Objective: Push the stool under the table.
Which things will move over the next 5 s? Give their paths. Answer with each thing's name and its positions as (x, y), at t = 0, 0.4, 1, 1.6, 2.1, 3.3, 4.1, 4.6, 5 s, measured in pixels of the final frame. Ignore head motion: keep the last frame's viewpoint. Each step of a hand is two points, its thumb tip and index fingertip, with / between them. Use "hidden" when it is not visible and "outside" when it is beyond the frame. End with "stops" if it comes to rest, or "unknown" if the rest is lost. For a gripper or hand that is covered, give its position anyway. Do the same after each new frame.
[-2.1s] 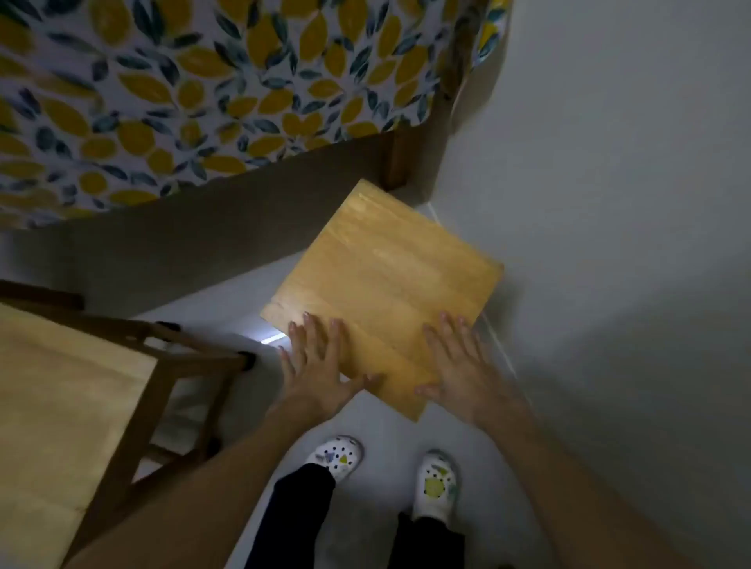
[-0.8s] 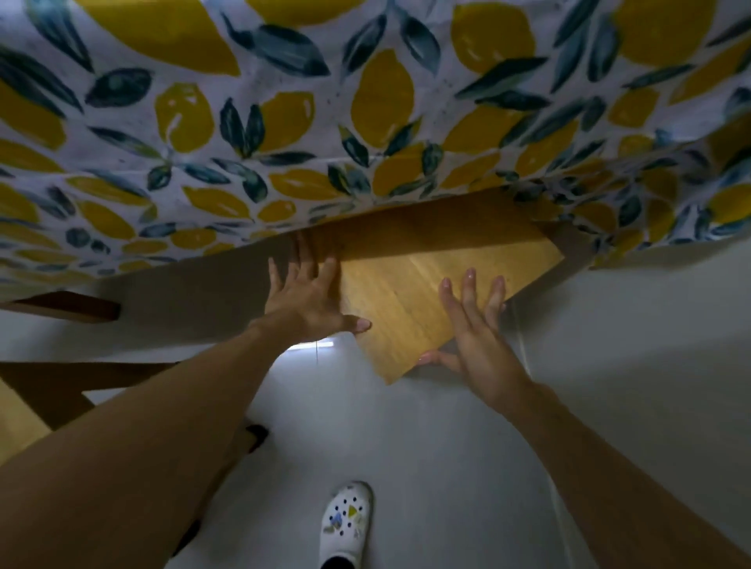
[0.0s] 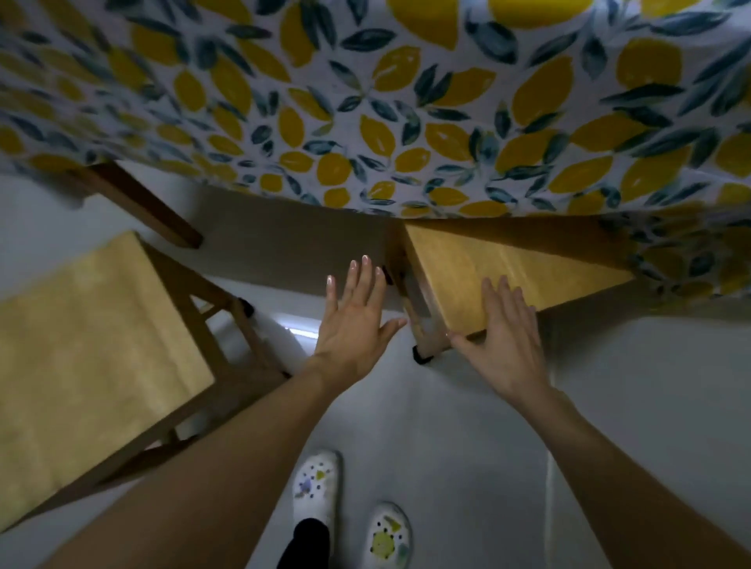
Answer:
square wooden stool: (100, 370) (100, 370) (188, 330) (212, 286) (214, 219) hidden hidden hidden hidden
left hand: (402, 311)/(378, 262) (172, 402)/(157, 346) outside (49, 386)/(5, 337) (104, 258)/(71, 220) outside outside outside outside
right hand: (450, 326)/(491, 272) (281, 404)/(311, 342) (33, 463)/(101, 402) (93, 346)/(172, 327) (135, 232)/(166, 184) outside outside outside outside

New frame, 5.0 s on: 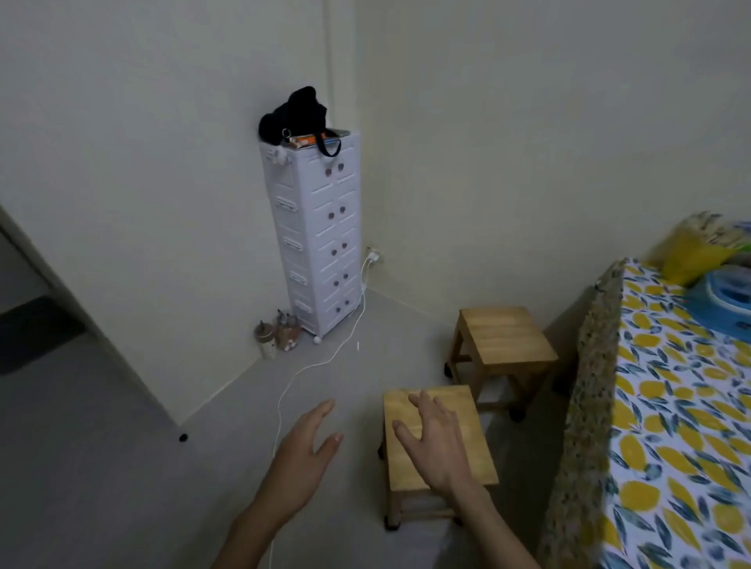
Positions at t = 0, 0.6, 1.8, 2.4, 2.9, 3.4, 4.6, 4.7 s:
square wooden stool: (505, 340) (505, 340) (505, 340) (507, 341) (548, 355) (570, 362) (560, 367) (560, 367)
square wooden stool: (437, 440) (437, 440) (437, 440) (437, 440) (437, 440) (437, 440) (431, 412) (430, 415)
left hand: (341, 431)/(336, 398) (351, 284)/(358, 270) (460, 303)/(473, 300) (458, 312)/(477, 314) (499, 324)/(517, 323) (522, 334)/(542, 330) (399, 383)/(435, 389) (397, 392)/(434, 390)
right hand: (396, 419)/(409, 393) (392, 291)/(411, 289) (472, 318)/(491, 324) (469, 334)/(486, 341) (509, 348)/(528, 352) (539, 351)/(560, 358) (384, 393)/(396, 424) (383, 401)/(395, 427)

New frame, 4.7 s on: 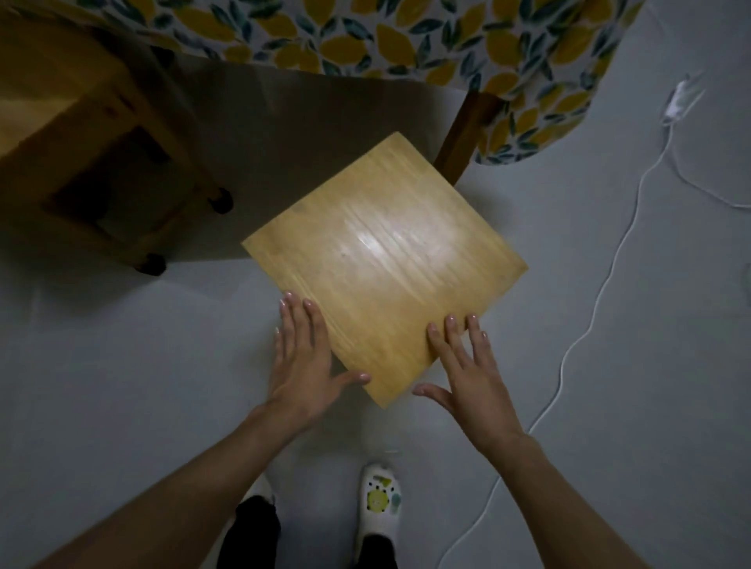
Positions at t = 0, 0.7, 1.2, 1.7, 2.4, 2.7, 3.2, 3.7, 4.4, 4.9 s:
square wooden stool: (65, 123) (65, 123) (65, 123) (65, 123) (65, 123) (67, 125) (89, 128) (110, 170) (84, 149) (83, 149)
square wooden stool: (385, 265) (373, 170) (371, 84) (364, 60) (100, 79) stops
left hand: (375, 369)/(306, 297) (359, 240)/(298, 179) (348, 128)/(297, 67) (348, 121)/(297, 62) outside outside outside outside outside outside
right hand: (412, 386)/(432, 327) (405, 264)/(412, 222) (393, 137)/(400, 101) (391, 134)/(399, 99) (67, 145)/(108, 89) outside outside (21, 209)/(4, 131) outside outside

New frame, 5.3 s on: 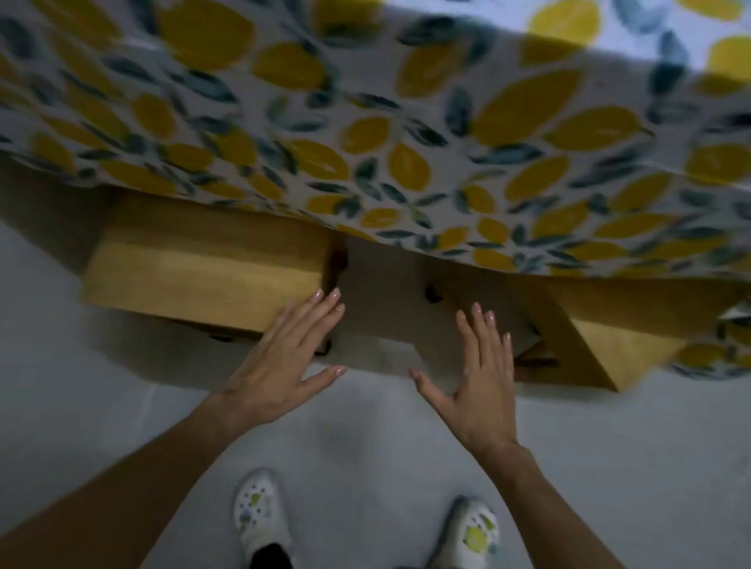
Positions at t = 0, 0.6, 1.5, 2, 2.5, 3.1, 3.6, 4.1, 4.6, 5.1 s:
square wooden stool: (610, 323) (672, 320) (691, 329) (715, 368) (714, 340) (708, 330) outside outside hidden hidden
left hand: (346, 364)/(343, 303) (576, 356)/(584, 305) (608, 379)/(613, 335) (668, 455)/(649, 396) (669, 407)/(644, 354) (673, 390)/(657, 337) outside unknown
right hand: (416, 366)/(460, 311) (574, 370)/(625, 323) (613, 393)/(636, 346) (728, 461)/(720, 399) (724, 417)/(725, 351) (740, 392)/(734, 333) outside unknown

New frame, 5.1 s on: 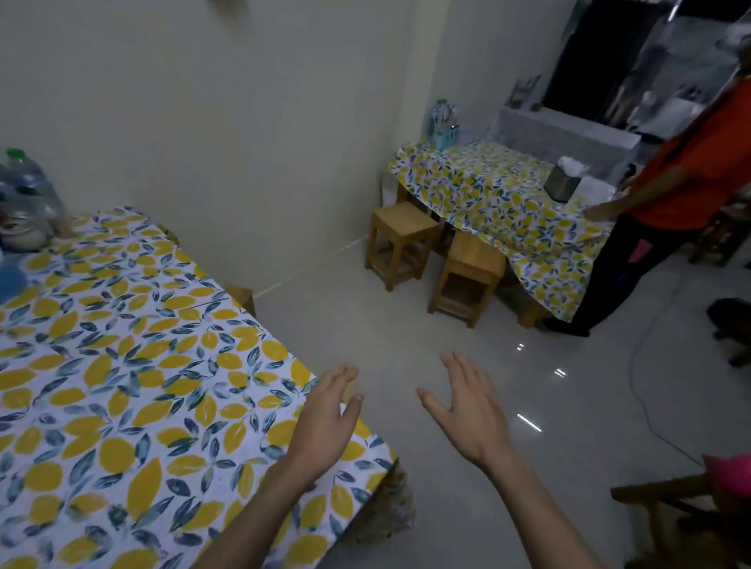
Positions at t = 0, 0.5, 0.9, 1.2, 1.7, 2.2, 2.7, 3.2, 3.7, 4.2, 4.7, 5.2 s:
square wooden stool: (239, 300) (239, 300) (239, 300) (239, 300) (239, 300) (239, 300) (215, 296) (227, 298) (236, 299) (210, 296) (207, 295) (180, 359)
left hand: (360, 390)/(357, 364) (397, 290)/(380, 279) (341, 247)/(322, 239) (297, 219)/(277, 217) (273, 240)/(254, 255) (246, 293)/(227, 301) (240, 308)/(224, 312) (261, 295)/(248, 298) (267, 288)/(251, 302) (236, 286)/(218, 298) (231, 286)/(214, 297) (252, 308)/(239, 319)
right hand: (424, 387)/(444, 350) (433, 268)/(429, 247) (370, 221)/(355, 209) (313, 197)/(298, 185) (266, 212)/(244, 221) (251, 286)/(227, 289) (244, 305)/(224, 302) (258, 292)/(237, 295) (262, 282)/(237, 288) (231, 281)/(204, 286) (226, 281)/(199, 287) (247, 293)/(226, 296)

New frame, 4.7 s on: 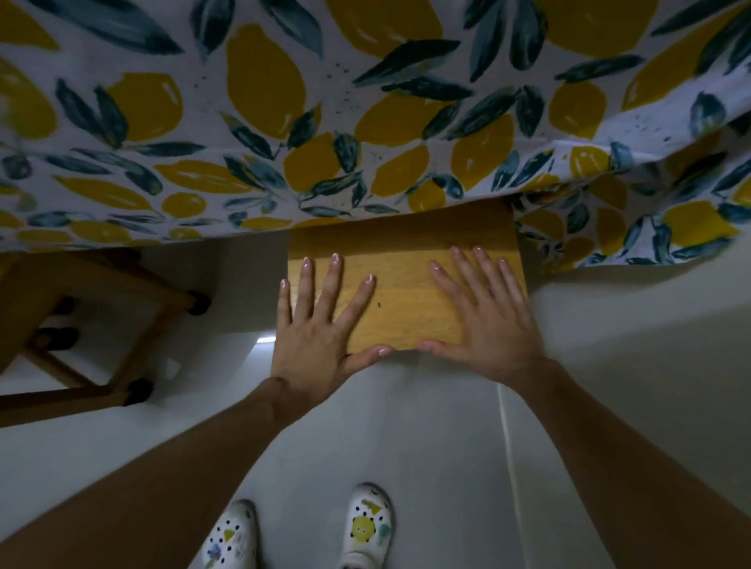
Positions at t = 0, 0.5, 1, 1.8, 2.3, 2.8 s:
square wooden stool: (401, 272) (474, 280) stops
square wooden stool: (65, 334) (65, 334) outside outside outside outside
left hand: (385, 343)/(366, 276) (195, 328)/(197, 277) outside outside outside outside
right hand: (421, 340)/(439, 263) (271, 354)/(322, 294) outside outside outside outside

